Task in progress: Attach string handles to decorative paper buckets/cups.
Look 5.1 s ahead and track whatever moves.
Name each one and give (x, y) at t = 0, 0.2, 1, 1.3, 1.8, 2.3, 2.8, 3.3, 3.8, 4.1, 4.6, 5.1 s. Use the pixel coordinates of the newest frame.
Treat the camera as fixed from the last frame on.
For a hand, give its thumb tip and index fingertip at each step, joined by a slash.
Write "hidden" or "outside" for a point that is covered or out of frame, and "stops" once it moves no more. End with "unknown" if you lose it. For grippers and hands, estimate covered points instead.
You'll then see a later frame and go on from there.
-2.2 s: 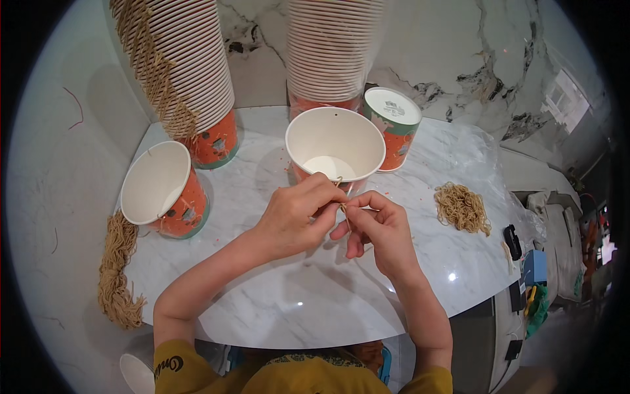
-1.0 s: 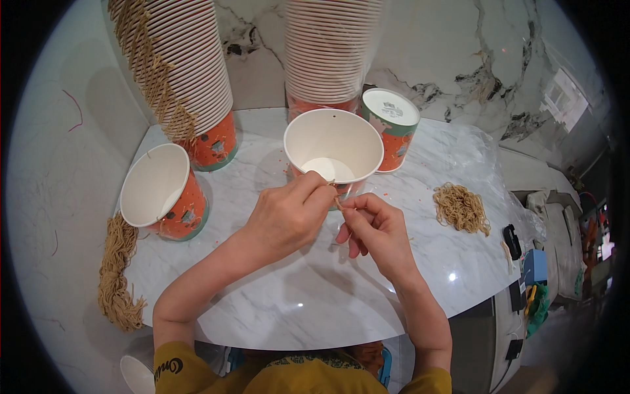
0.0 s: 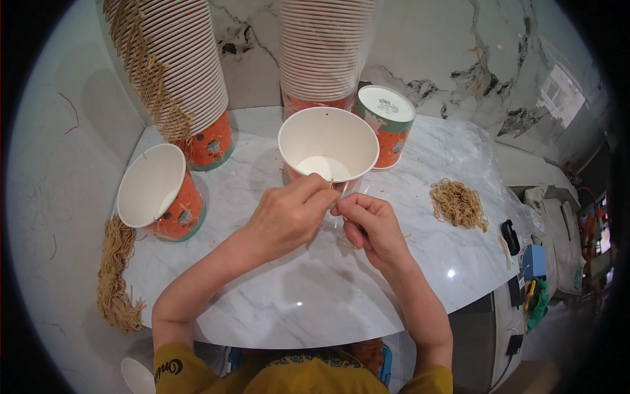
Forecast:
orange paper bucket with white interior: (328, 150) (328, 150) (337, 153) (343, 154) (344, 156) (347, 155) (346, 156) (347, 154) (346, 154) (346, 155) (358, 162) (373, 165)
piece of tan twine: (335, 202) (335, 202) (332, 201) (334, 201) (327, 213) (330, 209) (325, 213) (334, 201) (334, 205) (331, 210) (323, 213) (334, 210)
left hand: (319, 205)/(334, 194) (323, 206)/(330, 198) (315, 202)/(320, 199) (315, 200)/(320, 195) (298, 175)/(297, 178) (322, 211)/(326, 210) (325, 205)/(322, 212) (331, 199)/(330, 207) (334, 212)/(329, 213) (329, 219)/(323, 219) (323, 202)/(319, 200) (326, 201)/(328, 205)
right hand: (342, 200)/(334, 211) (342, 202)/(336, 215) (337, 209)/(326, 219) (336, 209)/(327, 214) (330, 228)/(327, 231) (324, 220)/(315, 230) (321, 228)/(317, 235) (332, 217)/(332, 220) (328, 217)/(332, 221) (327, 225)/(336, 223) (320, 233)/(328, 230) (330, 220)/(335, 219)

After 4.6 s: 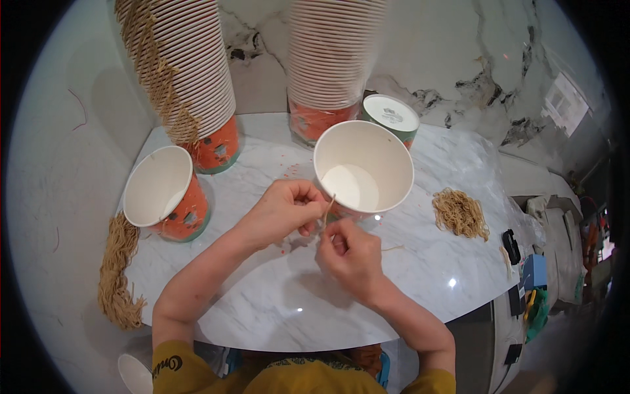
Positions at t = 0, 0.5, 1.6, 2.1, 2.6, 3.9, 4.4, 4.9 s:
orange paper bucket with white interior: (362, 170) (376, 174) (374, 176) (374, 178) (372, 180) (368, 187) stops
piece of tan twine: (326, 220) (337, 217) (333, 218) (330, 217) (326, 233) (320, 243) (321, 248) (329, 236)
left hand: (326, 209)/(322, 207) (330, 208)/(331, 212) (329, 225)/(326, 226) (327, 221)/(323, 223) (332, 215)/(328, 219) (330, 225)/(333, 222) (336, 238)/(339, 242) (323, 231)/(317, 232)
right hand: (323, 239)/(330, 236) (333, 227)/(338, 226) (326, 236)/(330, 241) (331, 254)/(326, 237) (330, 265)/(329, 253) (314, 275)/(316, 271) (302, 278)/(307, 270) (313, 246)/(303, 250)

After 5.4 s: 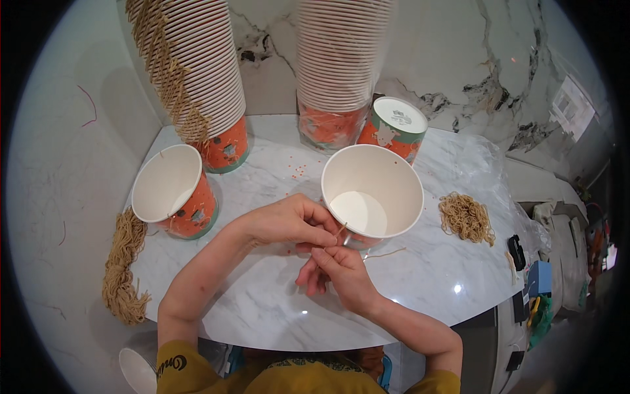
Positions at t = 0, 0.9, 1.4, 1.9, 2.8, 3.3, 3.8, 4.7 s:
orange paper bucket with white interior: (372, 196) (379, 201) (380, 202) (390, 211) (390, 212) (389, 211) (387, 205) (381, 202)
piece of tan twine: (335, 237) (327, 245) (327, 249) (337, 252) (333, 250) (324, 252) (339, 240) (378, 217)
left hand: (331, 241)/(333, 243) (325, 211)/(326, 221) (339, 229)/(335, 231) (343, 238)/(340, 244) (347, 237)/(344, 242) (342, 235)/(342, 236) (322, 234)/(355, 222) (333, 237)/(354, 215)
right hand: (317, 248)/(296, 252) (309, 260)/(298, 258) (306, 265)/(296, 260) (307, 263)/(309, 274) (311, 262)/(315, 272) (309, 270)/(312, 266) (328, 265)/(328, 263) (395, 220)/(387, 215)

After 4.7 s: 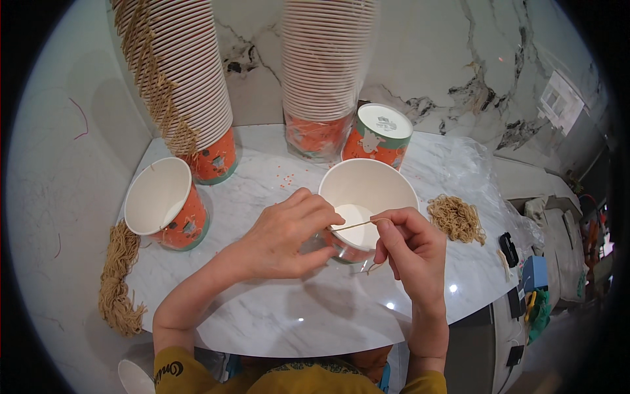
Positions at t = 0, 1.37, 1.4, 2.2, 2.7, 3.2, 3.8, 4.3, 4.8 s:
orange paper bucket with white interior: (367, 209) (344, 207) (345, 208) (345, 191) (343, 188) (343, 188) (323, 179) (303, 172) (302, 168)
piece of tan twine: (364, 224) (359, 194) (360, 194) (364, 181) (361, 179) (362, 181) (346, 184) (327, 179) (302, 173)
left hand: (321, 244)/(340, 223) (301, 199)/(308, 183) (302, 197)/(309, 181) (318, 227)/(315, 210) (311, 213)/(306, 198) (319, 226)/(323, 206) (325, 219)/(334, 209) (305, 201)/(309, 194) (313, 208)/(318, 195)
right hand: (381, 226)/(373, 221) (398, 197)/(398, 196) (398, 198)/(398, 196) (390, 196)/(387, 198) (383, 198)/(380, 199) (382, 198)/(380, 199) (361, 208)/(359, 200) (331, 229)/(325, 229) (341, 224)/(334, 227)

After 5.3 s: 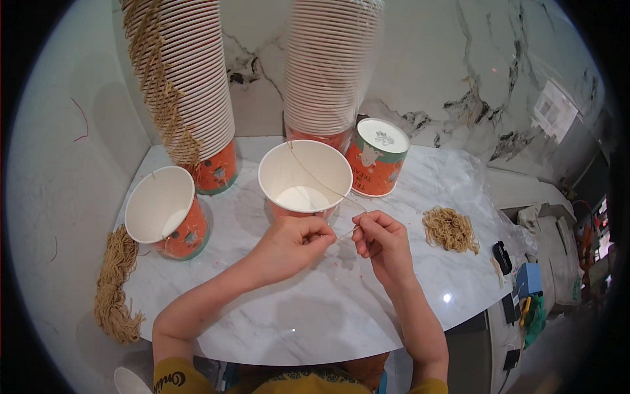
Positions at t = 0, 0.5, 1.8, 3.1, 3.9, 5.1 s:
orange paper bucket with white interior: (305, 183) (305, 183) (305, 183) (299, 195) (301, 198) (295, 207)
piece of tan twine: (343, 196) (349, 191) (347, 189) (332, 187) (333, 190) (342, 194)
left hand: (331, 240)/(328, 243) (295, 230)/(288, 226) (321, 242)/(318, 237) (315, 229)/(325, 215) (321, 233)/(325, 221) (322, 229)/(318, 229)
right hand: (364, 217)/(354, 221) (367, 211)/(359, 214) (332, 241)/(333, 240) (336, 230)/(338, 232) (333, 229)/(334, 232) (331, 233)/(335, 234)

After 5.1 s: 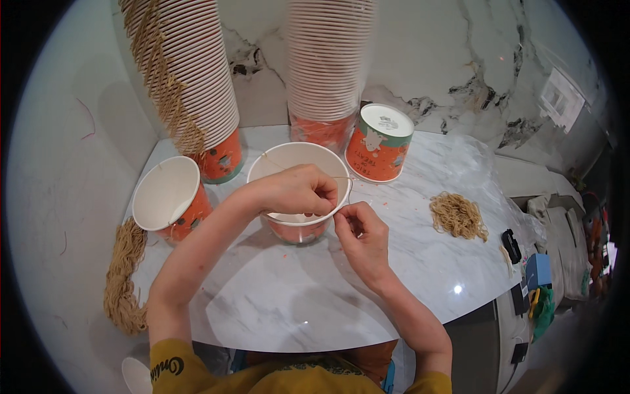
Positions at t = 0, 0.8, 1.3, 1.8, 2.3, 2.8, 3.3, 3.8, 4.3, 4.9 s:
piece of tan twine: (346, 178) (344, 181) (328, 180) (331, 178) (353, 201) (317, 184) (312, 182) (322, 187) (330, 186) (336, 181)
left hand: (326, 213)/(322, 213) (323, 190)/(325, 189) (350, 226)/(361, 205) (345, 218)/(339, 219) (347, 221)/(360, 201) (357, 231)/(372, 217) (359, 214)/(358, 212) (353, 214)/(348, 219) (317, 220)/(312, 207) (330, 220)/(335, 207)
right hand: (336, 217)/(340, 218) (341, 221)/(344, 220) (358, 221)/(363, 216) (354, 224)/(359, 212) (364, 221)/(368, 215) (373, 227)/(367, 224) (368, 215)/(365, 215) (362, 223)/(366, 218) (345, 224)/(352, 223) (342, 218)/(347, 218)

